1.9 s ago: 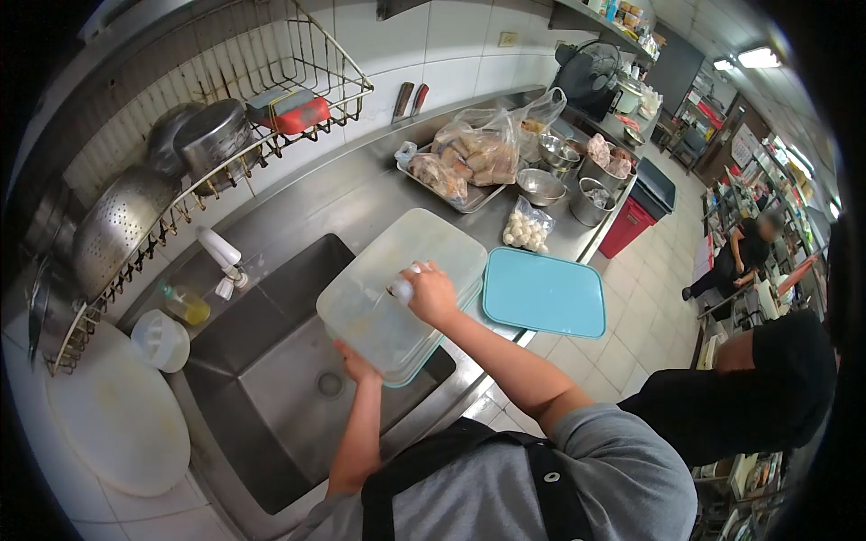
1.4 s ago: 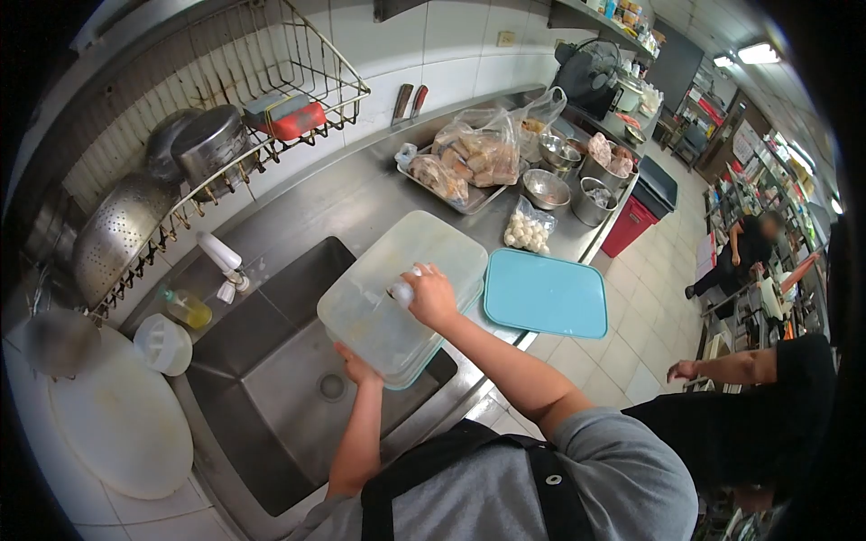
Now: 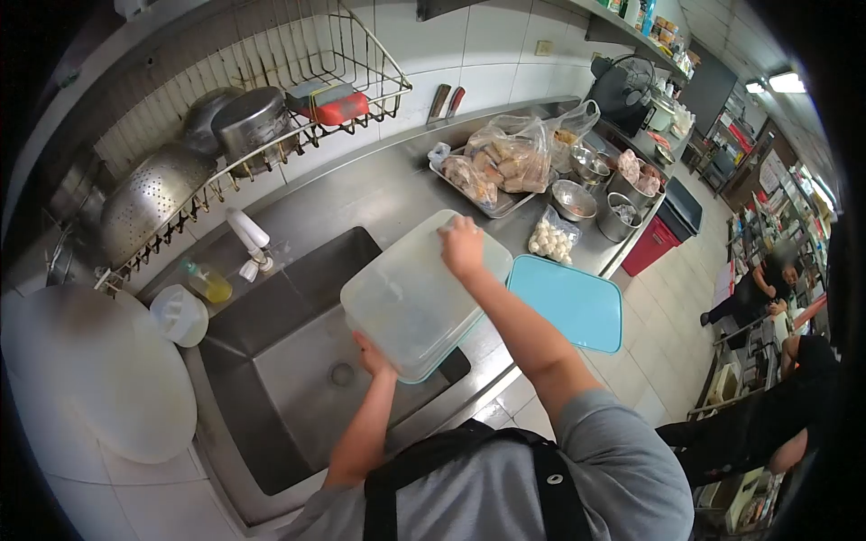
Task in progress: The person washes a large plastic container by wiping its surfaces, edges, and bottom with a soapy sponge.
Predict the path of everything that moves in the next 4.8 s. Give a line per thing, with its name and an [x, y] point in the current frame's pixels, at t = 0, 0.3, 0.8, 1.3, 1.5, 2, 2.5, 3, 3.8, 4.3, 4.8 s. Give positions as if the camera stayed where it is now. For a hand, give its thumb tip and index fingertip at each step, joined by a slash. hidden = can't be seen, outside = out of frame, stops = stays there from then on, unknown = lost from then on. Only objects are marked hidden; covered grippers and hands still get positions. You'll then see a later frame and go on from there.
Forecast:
white and green sponge: [451, 230] [448, 234] [466, 238] [482, 232] [529, 209] [508, 230] [454, 231] [421, 250] [412, 290] [462, 245] [412, 317]
left hand: [355, 331]/[376, 325] [357, 331]/[373, 320] [359, 336]/[373, 334] [378, 352]/[386, 350] [369, 346]/[373, 340] [360, 328]/[372, 319] [355, 339]/[370, 328] stops
right hand: [443, 240]/[438, 236] [442, 250]/[430, 239] [471, 249]/[467, 232] [483, 239]/[485, 225] [525, 202]/[522, 198] [502, 232]/[504, 215] [448, 244]/[441, 233] [422, 253]/[415, 244] [412, 297]/[406, 291] [460, 250]/[454, 242] [416, 323]/[400, 306]

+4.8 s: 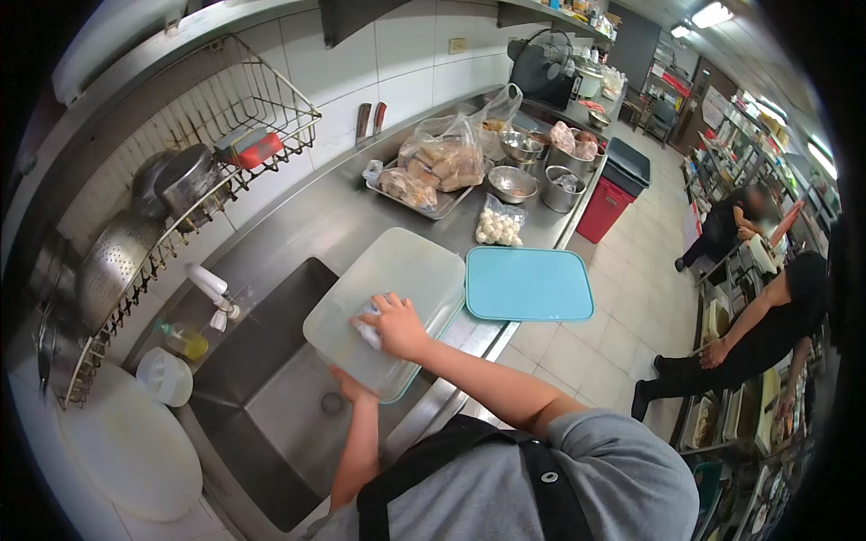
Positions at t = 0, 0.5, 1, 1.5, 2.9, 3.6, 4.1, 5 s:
white and green sponge: [371, 329] [416, 267] [434, 253] [527, 246] [490, 261] [531, 307] [385, 332] [422, 264]
left hand: [334, 363]/[346, 350] [333, 358]/[346, 349] [334, 360]/[348, 343] [353, 353]/[356, 342] [333, 368]/[346, 351] [332, 369]/[345, 349] [366, 367]/[350, 357] [330, 372]/[344, 361]
right hand: [376, 333]/[358, 320] [422, 273]/[410, 257] [432, 260]/[428, 241] [536, 234]/[529, 217] [501, 248]/[483, 235] [564, 302]/[520, 297] [385, 334]/[371, 319] [418, 269]/[420, 251]

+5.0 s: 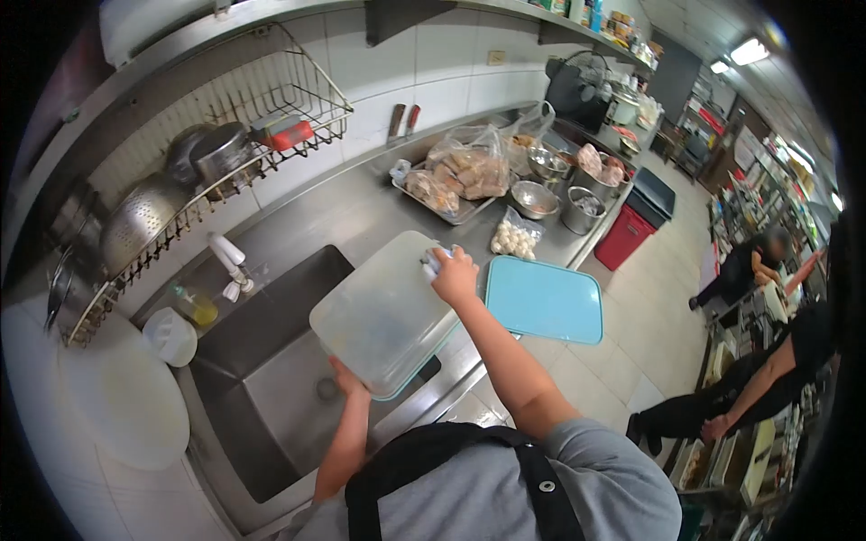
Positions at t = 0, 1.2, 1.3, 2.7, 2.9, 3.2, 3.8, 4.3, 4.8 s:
white and green sponge: [433, 264] [392, 319] [448, 257] [385, 277] [404, 255] [405, 240] [379, 252] [418, 237] [454, 253]
right hand: [428, 268]/[433, 250] [407, 311]/[400, 302] [451, 264]/[443, 256] [391, 289]/[383, 282] [405, 274]/[396, 267] [409, 246]/[400, 237] [382, 252]/[372, 252] [421, 241]/[417, 228] [455, 251]/[456, 246]

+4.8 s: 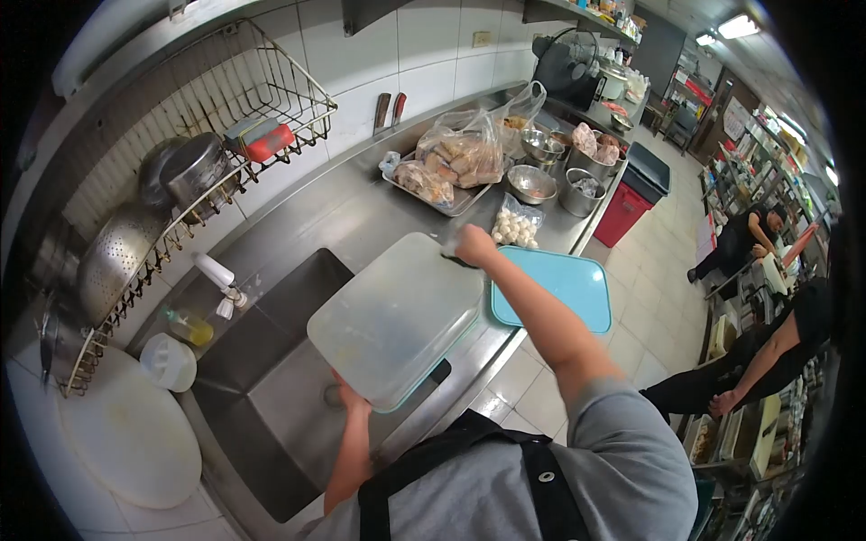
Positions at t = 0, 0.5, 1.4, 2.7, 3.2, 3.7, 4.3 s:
large translucent plastic container: [396, 321] [385, 282] [391, 281] [395, 281] [396, 279] hidden hidden
white and green sponge: [456, 250] [453, 241] [454, 246] [466, 305] [473, 255] [476, 278] [479, 295]
left hand: [335, 364]/[347, 356] [367, 274]/[353, 260] [418, 274]/[404, 246] [434, 270]/[422, 244] [453, 279]/[436, 248] unknown
right hand: [457, 247]/[457, 241] [456, 247]/[455, 239] [458, 250]/[449, 241] [468, 303]/[464, 291] [475, 262]/[480, 255] [482, 281]/[477, 271] [480, 295]/[478, 286]

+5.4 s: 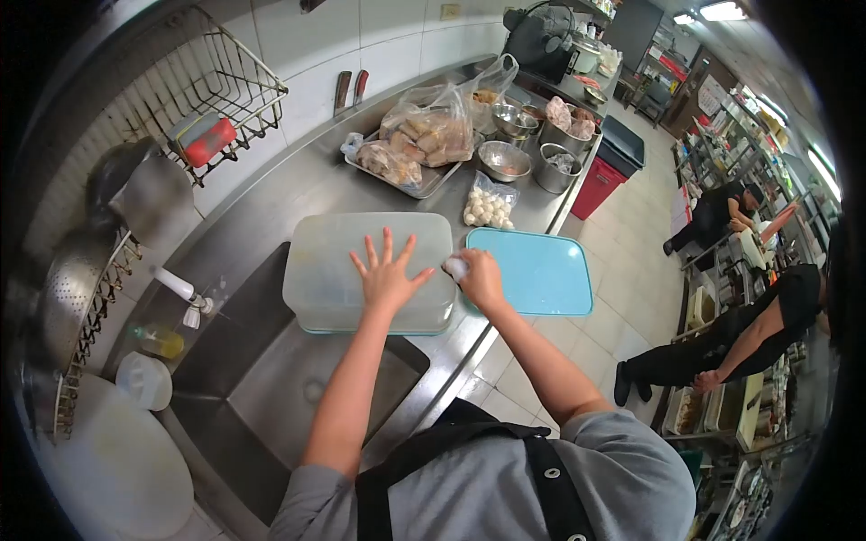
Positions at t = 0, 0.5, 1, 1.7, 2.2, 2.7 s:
large translucent plastic container: hidden hidden [370, 271] [378, 260] [371, 259] [384, 255]
white and green sponge: [455, 268] [452, 225] [450, 220] [437, 243] [389, 239] [413, 212]
right hand: [446, 258]/[455, 251] [446, 224]/[455, 219] [452, 219]/[453, 215] [443, 246]/[439, 235] [397, 243]/[385, 235] [415, 217]/[406, 211]

